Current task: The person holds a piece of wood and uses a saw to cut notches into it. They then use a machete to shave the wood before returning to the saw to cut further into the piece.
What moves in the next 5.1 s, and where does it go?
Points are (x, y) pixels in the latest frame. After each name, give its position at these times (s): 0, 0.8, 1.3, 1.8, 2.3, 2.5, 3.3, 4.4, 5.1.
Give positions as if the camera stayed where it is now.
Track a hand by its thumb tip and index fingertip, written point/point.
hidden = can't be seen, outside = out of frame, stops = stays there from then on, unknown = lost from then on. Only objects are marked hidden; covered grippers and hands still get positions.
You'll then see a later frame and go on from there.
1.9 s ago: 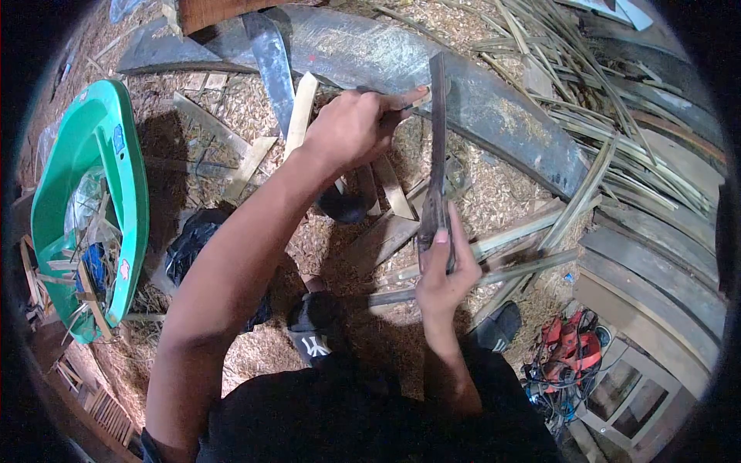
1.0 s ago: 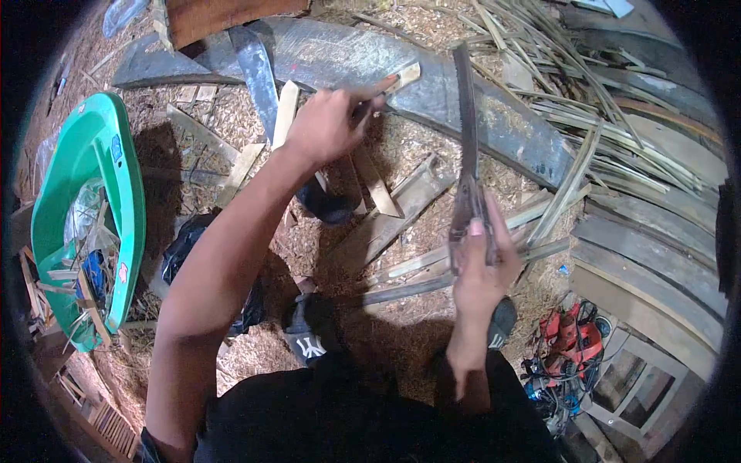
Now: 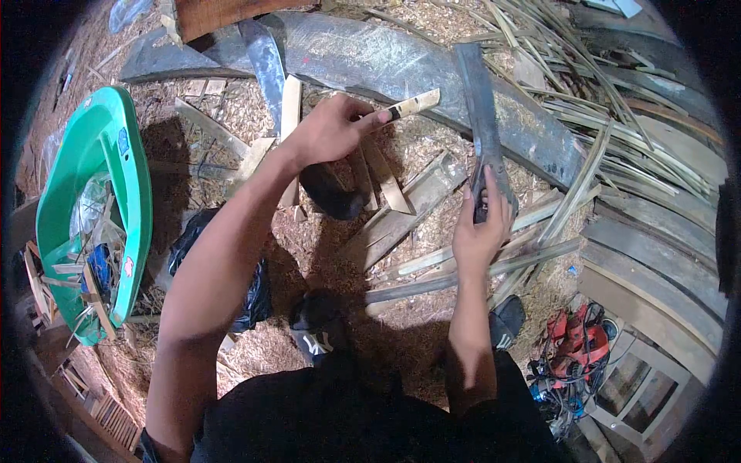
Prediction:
machete with black handle: (278, 116) (272, 113) (322, 150) (463, 150) (455, 153) (453, 150) (456, 147) (452, 142) (450, 142)
small wood strip with dark marking: (398, 110) (371, 98) (356, 47) (349, 71) (363, 92) (357, 86) (322, 74) (322, 72) (344, 86)
left hand: (388, 116)/(374, 122) (357, 110)/(358, 119) (340, 61)/(350, 81) (337, 78)/(328, 103) (352, 101)/(334, 115) (344, 95)/(329, 109) (302, 89)/(305, 90) (301, 84)/(296, 95) (328, 94)/(317, 108)
right hand: (472, 195)/(488, 170) (335, 218)/(335, 200) (361, 243)/(375, 229) (453, 230)/(448, 199) (442, 189)/(434, 181) (441, 189)/(438, 180) (457, 206)/(471, 184) (447, 202)/(470, 180) (429, 202)/(446, 181)

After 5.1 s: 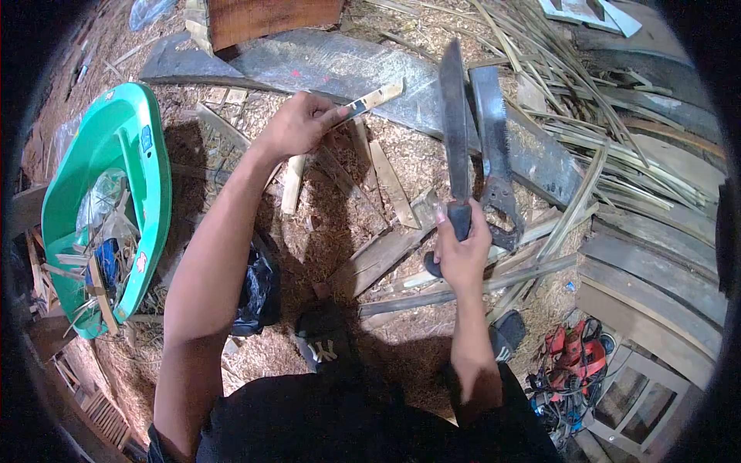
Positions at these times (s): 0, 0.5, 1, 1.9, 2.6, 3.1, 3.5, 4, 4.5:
machete with black handle: (457, 162) (415, 134) (409, 134) (414, 126) (409, 128) (408, 128) (412, 128) (417, 125) (422, 143)
small wood strip with dark marking: (361, 105) (372, 115) (372, 114) (375, 111) stops
left hand: (346, 113)/(334, 125) (360, 120)/(353, 137) (367, 120)/(367, 119) (368, 122)/(365, 114) (371, 123)/(367, 115) (370, 120)/(365, 109) (367, 122)/(361, 111) (360, 129)/(364, 112) (359, 132)/(368, 108)
right hand: (436, 218)/(452, 199) (410, 187)/(429, 146) (403, 190)/(420, 149) (404, 184)/(423, 144) (403, 185)/(420, 143) (403, 177)/(420, 137) (408, 186)/(424, 140) (415, 182)/(430, 139) (417, 198)/(438, 151)

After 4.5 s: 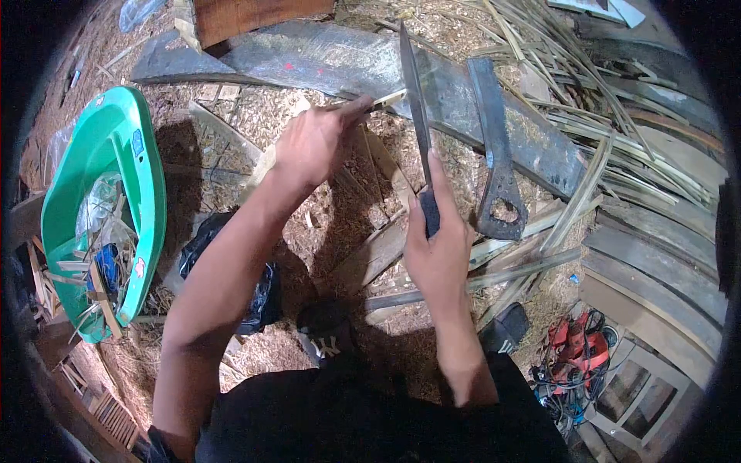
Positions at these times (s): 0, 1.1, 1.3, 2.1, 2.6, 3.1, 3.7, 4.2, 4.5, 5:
hand saw: (497, 150) (497, 150) (497, 150) (497, 150) (497, 150) (497, 150) (497, 150) (497, 150) (502, 155) (418, 135)
machete with black handle: (421, 137) (416, 110) (417, 107) (419, 102) (420, 100) (435, 107) (451, 166) stops
small wood strip with dark marking: (377, 102) (379, 104) (379, 104) (381, 104) (381, 104) (384, 102) (358, 90) (358, 92) (357, 93) (361, 100)
left hand: (356, 125)/(364, 100) (350, 131)/(368, 104) (352, 130)/(368, 101) (353, 134)/(368, 102) (357, 132)/(371, 101) (351, 128)/(362, 100) (344, 102)/(341, 123) (347, 101)/(344, 121) (346, 95)/(343, 121) (346, 110)/(350, 88)
right hand: (417, 194)/(439, 145) (408, 166)/(429, 121) (412, 161)/(433, 117) (413, 155)/(433, 107) (413, 154)/(431, 106) (420, 163)/(446, 125) (512, 227)/(513, 220) (501, 235)/(511, 218) (481, 223)/(496, 220) (437, 203)/(430, 217)

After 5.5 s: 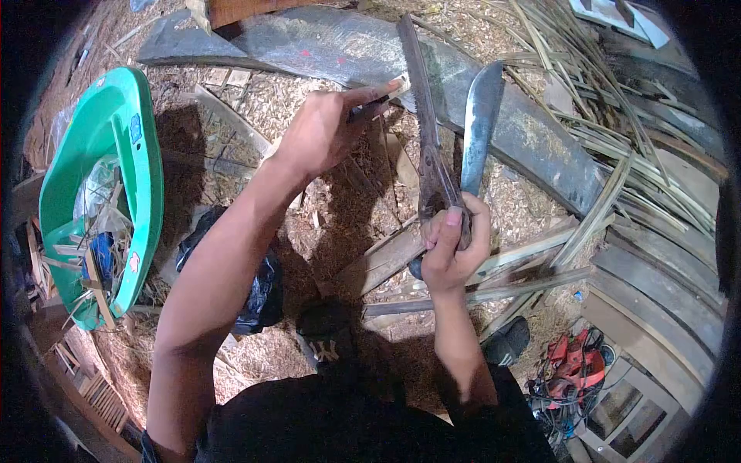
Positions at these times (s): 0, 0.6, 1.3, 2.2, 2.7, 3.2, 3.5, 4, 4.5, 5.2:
hand saw: (428, 134) (422, 137) (419, 129) (421, 129) (420, 145) (422, 161) (430, 155) (429, 153) (431, 122) (438, 152)
small wood strip with dark marking: (376, 101) (377, 99) (375, 102) (375, 100) (372, 89) (395, 104) (394, 104) (386, 102) (390, 77) (385, 88)
left hand: (376, 110)/(390, 84) (356, 124)/(390, 84) (355, 117)/(387, 86) (351, 123)/(378, 94) (372, 95)/(382, 71) (401, 99)/(388, 119) (400, 101)/(385, 121) (398, 109)/(371, 107) (383, 96)/(378, 67) (363, 115)/(401, 74)
right hand: (448, 214)/(447, 200) (446, 211)/(448, 177) (434, 197)/(443, 164) (430, 202)/(440, 173) (433, 220)/(428, 206) (440, 237)/(426, 254) (457, 224)/(439, 248) (451, 222)/(430, 241) (448, 185)/(430, 209) (454, 219)/(462, 185)

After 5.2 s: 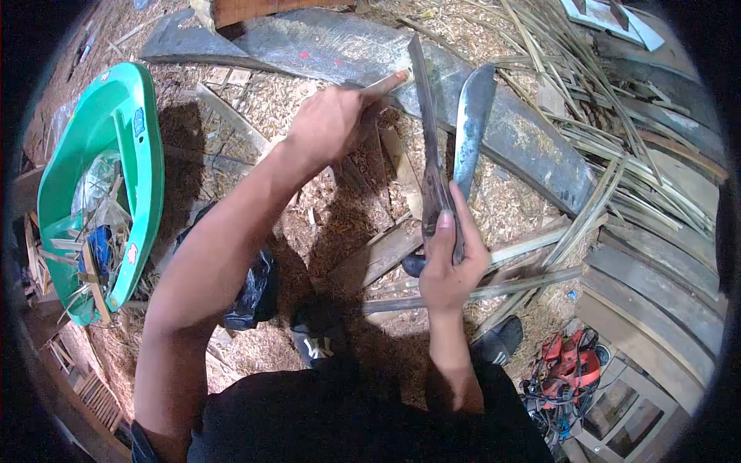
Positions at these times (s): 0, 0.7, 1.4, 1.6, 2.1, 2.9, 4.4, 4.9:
hand saw: (431, 150) (427, 141) (424, 167) (424, 159) (427, 145) (429, 117) (430, 161) (439, 133)
small wood strip with dark marking: (380, 89) (384, 97) (381, 92) (378, 86) (388, 91) (388, 102) (383, 93) (381, 87)
left hand: (358, 114)/(396, 76) (364, 113)/(395, 82) (364, 107)/(397, 77) (363, 100)/(391, 69) (358, 113)/(398, 77) (371, 126)/(392, 103) (357, 113)/(395, 81) (357, 109)/(395, 69)
right hand: (445, 213)/(454, 181) (440, 202)/(444, 173) (432, 222)/(441, 193) (433, 224)/(439, 199) (435, 204)/(443, 180) (440, 171)/(445, 147) (438, 221)/(444, 197) (460, 180)/(453, 166)

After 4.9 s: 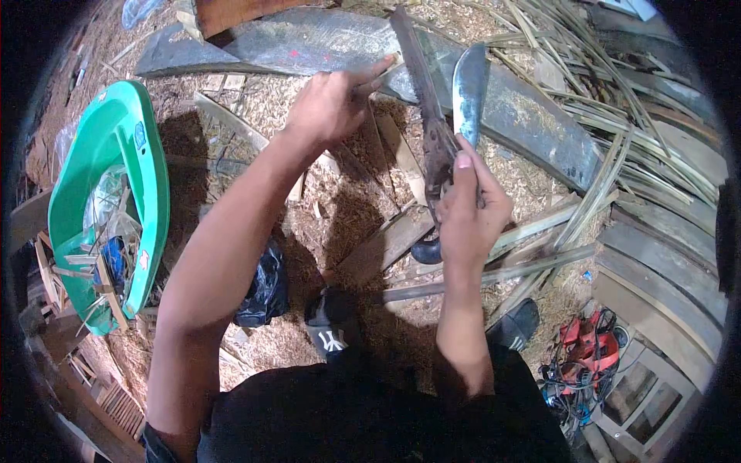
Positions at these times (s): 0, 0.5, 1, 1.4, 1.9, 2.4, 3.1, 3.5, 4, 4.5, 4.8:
hand saw: (433, 116) (426, 129) (427, 140) (436, 142) (440, 125) (414, 122) (406, 120) (410, 137) (408, 118) (409, 106) (407, 109)
small wood strip with dark marking: (373, 76) (373, 74) (376, 82) (378, 83) (374, 88) (375, 96) (378, 90) (378, 90) (375, 85) (381, 93) (379, 90)
left hand: (351, 101)/(385, 57) (370, 80)/(386, 55) (356, 103)/(387, 64) (368, 100)/(385, 72) (362, 107)/(362, 90) (381, 97)/(371, 122) (380, 88)/(365, 105) (379, 92)/(366, 105) (375, 83)/(367, 100) (384, 91)/(368, 109) (384, 87)/(366, 107)
right hand: (458, 161)/(451, 148) (453, 184)/(450, 157) (452, 208)/(457, 177) (460, 201)/(464, 168) (464, 193)/(462, 163) (444, 189)/(440, 159) (434, 182)/(434, 150) (436, 200)/(438, 171) (435, 180)/(433, 154) (438, 158)/(435, 135) (434, 166)/(434, 141)

